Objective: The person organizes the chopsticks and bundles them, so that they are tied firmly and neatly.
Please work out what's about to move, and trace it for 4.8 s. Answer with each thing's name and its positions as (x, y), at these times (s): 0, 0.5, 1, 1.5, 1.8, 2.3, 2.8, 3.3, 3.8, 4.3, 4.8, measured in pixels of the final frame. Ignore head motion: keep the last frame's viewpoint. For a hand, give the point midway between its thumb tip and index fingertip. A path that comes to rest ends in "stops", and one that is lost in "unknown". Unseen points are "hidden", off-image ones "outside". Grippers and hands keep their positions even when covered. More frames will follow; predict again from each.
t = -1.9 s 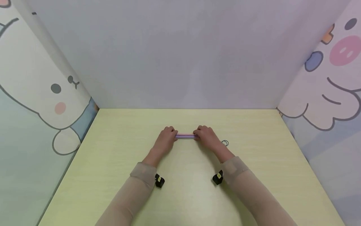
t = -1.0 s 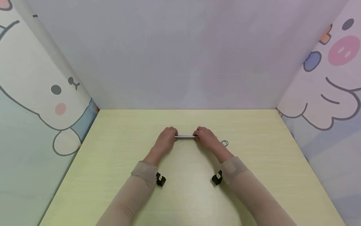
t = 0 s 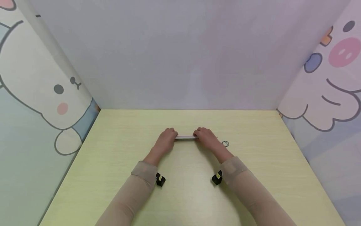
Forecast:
bundle of pink and lavender chopsticks: (188, 137) (188, 137) (188, 136) (186, 134) (185, 132) (186, 129) (185, 128) (187, 130) (184, 130) stops
left hand: (175, 139) (174, 138) (174, 138) (169, 133) (170, 127) (173, 124) (170, 124) (170, 125) (167, 125) stops
right hand: (196, 139) (195, 138) (195, 137) (194, 134) (196, 130) (207, 120) (205, 119) (205, 126) (212, 127) (220, 129) (223, 139)

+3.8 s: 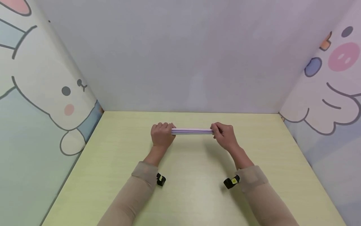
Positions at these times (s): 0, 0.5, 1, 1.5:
right hand: (213, 128) (221, 131) (224, 141) (228, 146)

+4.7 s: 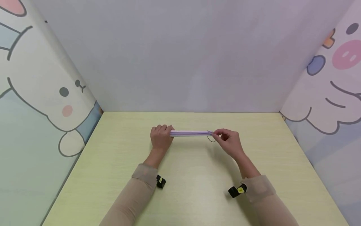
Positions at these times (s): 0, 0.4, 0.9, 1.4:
dark blue elastic band: (212, 136) (207, 137) (207, 137) (204, 135)
right hand: (214, 136) (209, 145) (209, 146) (201, 150)

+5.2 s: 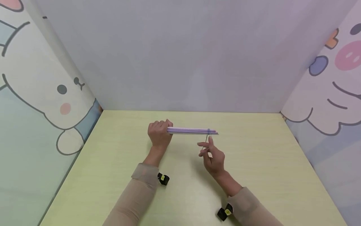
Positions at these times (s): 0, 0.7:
right hand: (207, 145) (209, 138)

